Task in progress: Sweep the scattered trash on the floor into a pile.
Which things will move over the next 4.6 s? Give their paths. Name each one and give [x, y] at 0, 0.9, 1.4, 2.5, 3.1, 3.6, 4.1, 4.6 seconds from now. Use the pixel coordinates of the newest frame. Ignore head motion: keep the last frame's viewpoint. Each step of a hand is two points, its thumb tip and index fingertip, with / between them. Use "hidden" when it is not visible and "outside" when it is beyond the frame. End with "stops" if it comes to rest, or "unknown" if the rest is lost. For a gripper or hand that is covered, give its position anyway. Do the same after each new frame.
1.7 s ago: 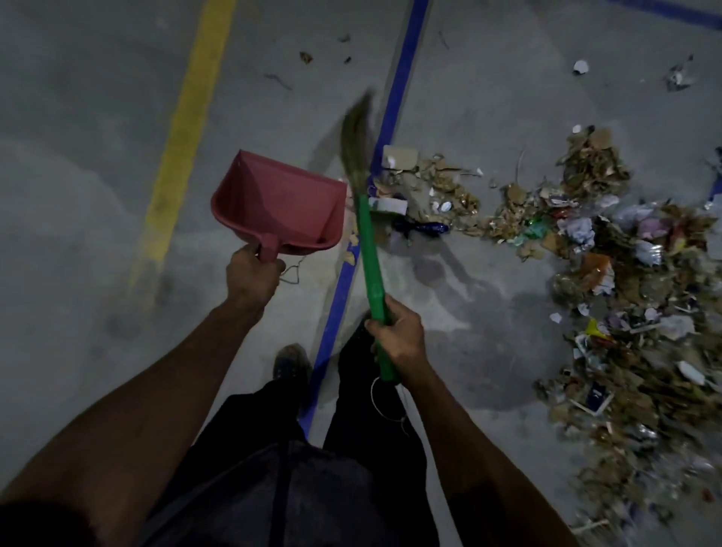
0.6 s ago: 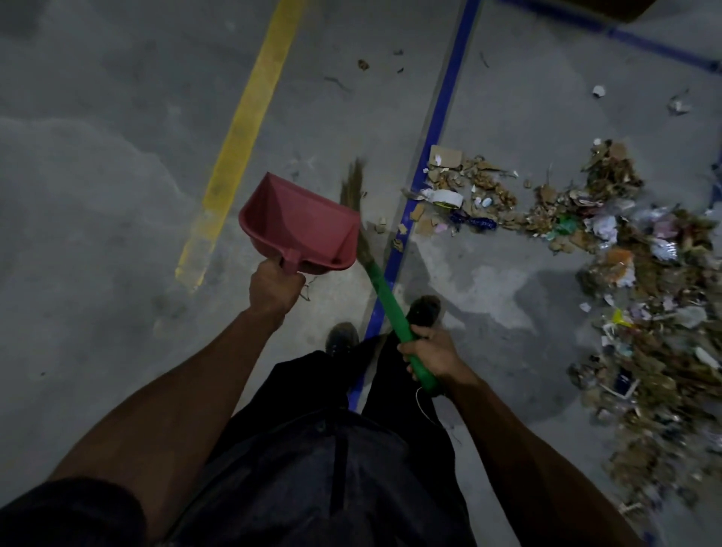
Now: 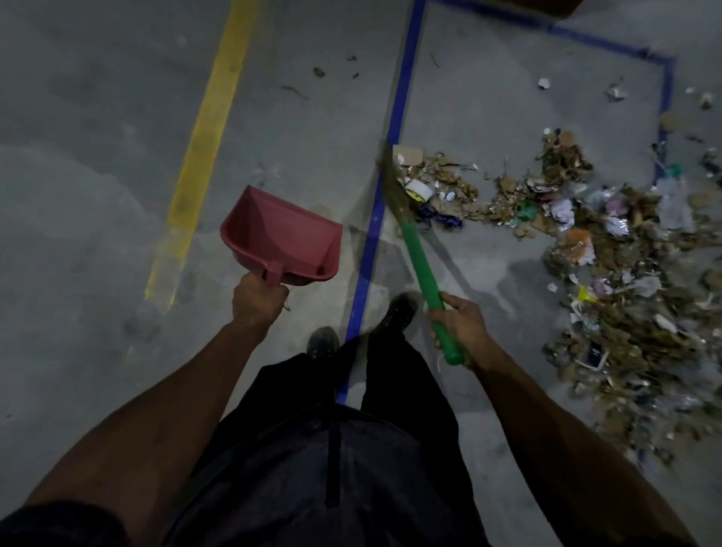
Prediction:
red plastic dustpan: [282, 238] [445, 162] [478, 144] [502, 165] [521, 179] [527, 205] [396, 310] [269, 208]
grass broom with green handle: [417, 254] [546, 164] [596, 156] [629, 177] [717, 201] [679, 257] [578, 303] [429, 171]
heap of cardboard and wrapper scraps: [615, 288] [709, 206] outside outside outside outside [620, 256] [620, 256]
left hand: [282, 293]/[277, 282] [452, 195]/[436, 204] [483, 181]/[470, 189] [502, 211]/[494, 204] [513, 225]/[511, 219] [520, 259]/[503, 258] [402, 377]/[390, 359] [282, 270]/[278, 264]
right hand: [426, 316]/[436, 295] [544, 214]/[547, 213] [578, 204]/[578, 201] [613, 216]/[620, 215] [685, 228]/[699, 225] [648, 295]/[656, 294] [567, 357]/[568, 348] [430, 227]/[435, 219]

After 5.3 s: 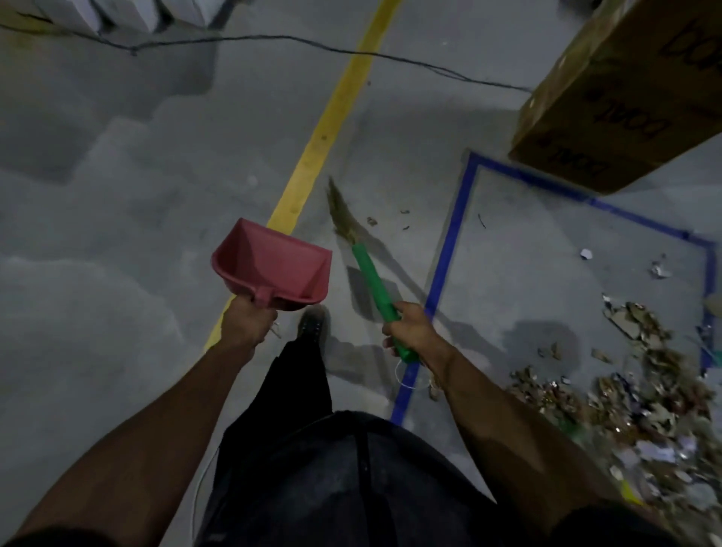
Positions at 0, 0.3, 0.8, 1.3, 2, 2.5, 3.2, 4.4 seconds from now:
red plastic dustpan: [272, 265] [274, 201] [340, 158] [454, 138] [602, 109] [654, 124] outside outside
grass broom with green handle: [370, 271] [389, 218] [445, 198] [548, 208] [657, 198] [705, 236] outside outside
left hand: [274, 312]/[271, 307] [262, 249]/[257, 240] [318, 195]/[316, 189] [433, 168]/[426, 163] [586, 124]/[565, 131] [627, 128]/[619, 128] [711, 116]/[701, 120] outside
right hand: [386, 330]/[386, 308] [387, 269]/[388, 267] [415, 248]/[428, 235] [524, 247]/[529, 247] [617, 220]/[625, 223] [667, 245]/[664, 252] [708, 170]/[710, 182] outside

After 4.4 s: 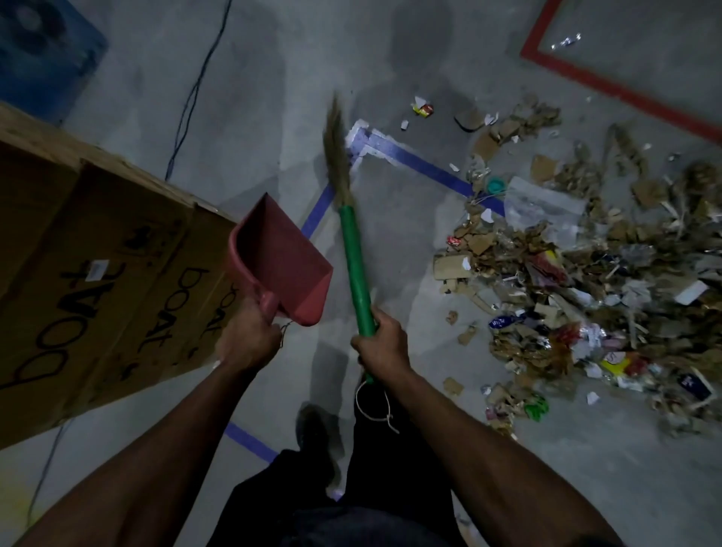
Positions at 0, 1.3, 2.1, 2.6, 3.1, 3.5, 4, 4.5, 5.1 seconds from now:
red plastic dustpan: [279, 262] [330, 229] [362, 241] [373, 311] [428, 463] outside [523, 461] [550, 364] [571, 402]
grass broom with green handle: [352, 244] [443, 239] [569, 288] [517, 423] outside outside outside [530, 480] outside
heap of cardboard and wrapper scraps: [592, 276] [592, 276] [665, 288] [648, 304] [648, 304] [648, 304] [648, 304] outside [625, 293]
left hand: [272, 326]/[265, 307] [314, 294]/[307, 282] [331, 302]/[324, 297] [322, 356]/[330, 333] [364, 452]/[347, 460] [423, 528]/[411, 534] [475, 477]/[449, 433] [497, 354]/[495, 337] [522, 392]/[508, 372]
right hand: [356, 342]/[360, 311] [413, 319]/[433, 290] [515, 349]/[530, 335] [432, 502]/[449, 502] outside outside outside [439, 472]/[443, 471] outside

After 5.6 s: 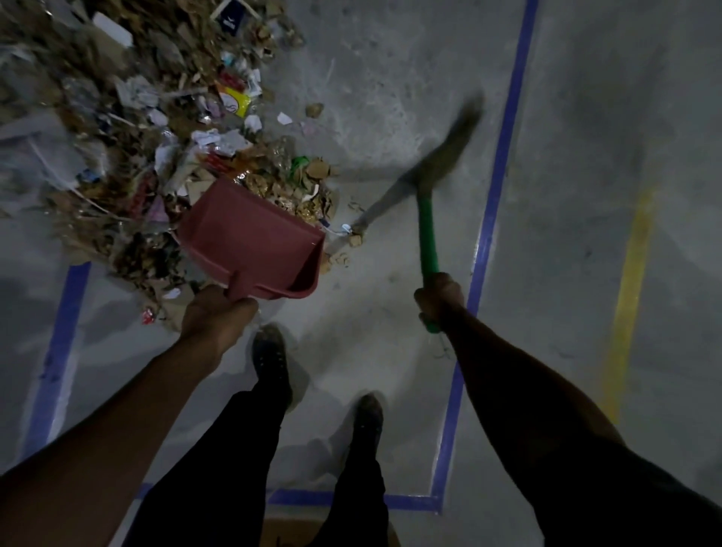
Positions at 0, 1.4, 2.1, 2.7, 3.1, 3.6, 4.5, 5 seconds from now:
red plastic dustpan: [252, 241] [116, 286] [115, 349] outside outside outside outside outside
grass broom with green handle: [426, 214] [307, 283] [308, 354] [282, 337] [71, 266] outside outside outside
heap of cardboard and wrapper scraps: [141, 124] [141, 124] outside outside outside outside outside hidden
left hand: [248, 302]/[246, 316] [137, 377]/[127, 360] [142, 429]/[139, 417] outside outside outside outside outside
right hand: [424, 293]/[428, 286] [334, 411]/[335, 394] [330, 458]/[339, 455] [283, 437]/[298, 429] [68, 367]/[90, 353] outside outside outside

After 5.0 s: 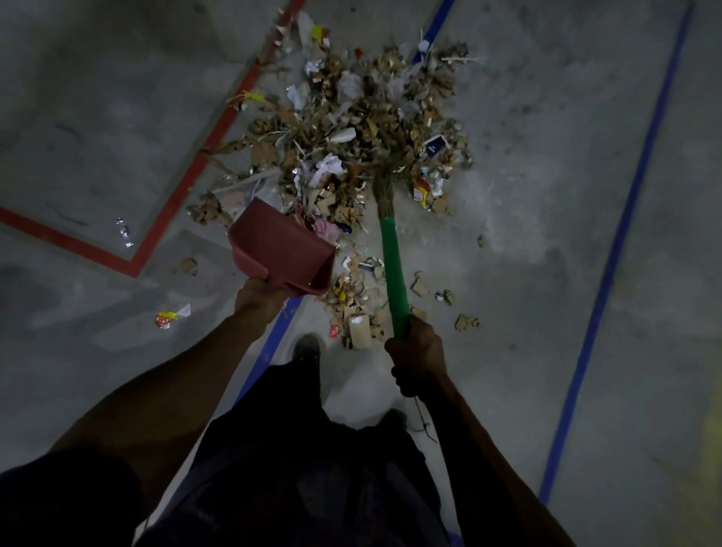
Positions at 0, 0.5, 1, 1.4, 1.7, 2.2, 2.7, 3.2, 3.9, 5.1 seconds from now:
red plastic dustpan: [281, 248] [297, 294] [298, 393] [231, 455] [165, 472] [121, 446] [86, 455] [56, 430] outside outside
grass broom with green handle: [394, 265] [419, 267] [389, 319] [290, 372] [222, 404] [212, 301] [148, 369] [163, 274] [50, 281] [124, 108]
heap of cardboard and wrapper scraps: [344, 147] [341, 157] [341, 157] [341, 157] [341, 157] [240, 225] [228, 223] [224, 216] [191, 165] [166, 61]
left hand: [293, 285]/[284, 292] [308, 326]/[303, 333] [330, 410]/[329, 429] [274, 467]/[278, 480] [214, 464]/[216, 484] [165, 458]/[169, 466] [127, 469]/[147, 473] [106, 444]/[112, 449] [8, 378]/[26, 387] outside
right hand: [392, 340]/[396, 325] [434, 311]/[433, 333] [435, 378]/[432, 373] [358, 395]/[330, 365] [289, 411]/[267, 396] [259, 337]/[254, 323] [205, 406]/[191, 372] [192, 310]/[191, 304] [99, 310]/[91, 293] [135, 157]/[136, 156]

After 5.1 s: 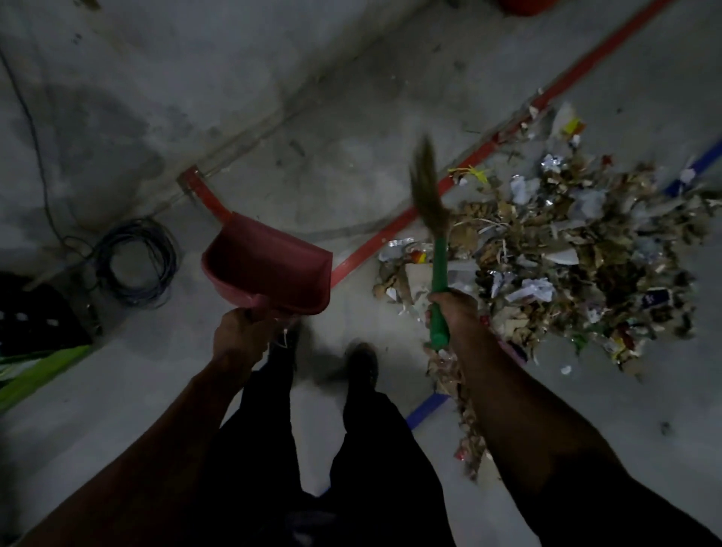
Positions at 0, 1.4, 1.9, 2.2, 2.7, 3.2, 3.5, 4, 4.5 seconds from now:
red plastic dustpan: [267, 267] [539, 357] [638, 498] [640, 490] [642, 481] [640, 448] [613, 428] [632, 447] [610, 436]
grass broom with green handle: [440, 246] outside outside outside [625, 535] outside [661, 479] outside [579, 545]
heap of cardboard and wrapper scraps: [547, 254] [557, 255] [557, 255] [557, 255] [557, 255] [557, 255] [677, 368] [669, 359] [669, 359]
left hand: [276, 320]/[273, 328] [488, 379]/[476, 371] [585, 502]/[585, 506] [590, 496]/[589, 500] [596, 496]/[589, 494] [603, 470]/[587, 463] [567, 444]/[568, 450] [589, 467]/[579, 463] [559, 453]/[559, 456]
right hand: [428, 300]/[429, 299] outside outside outside outside outside [603, 512]/[608, 511] outside outside

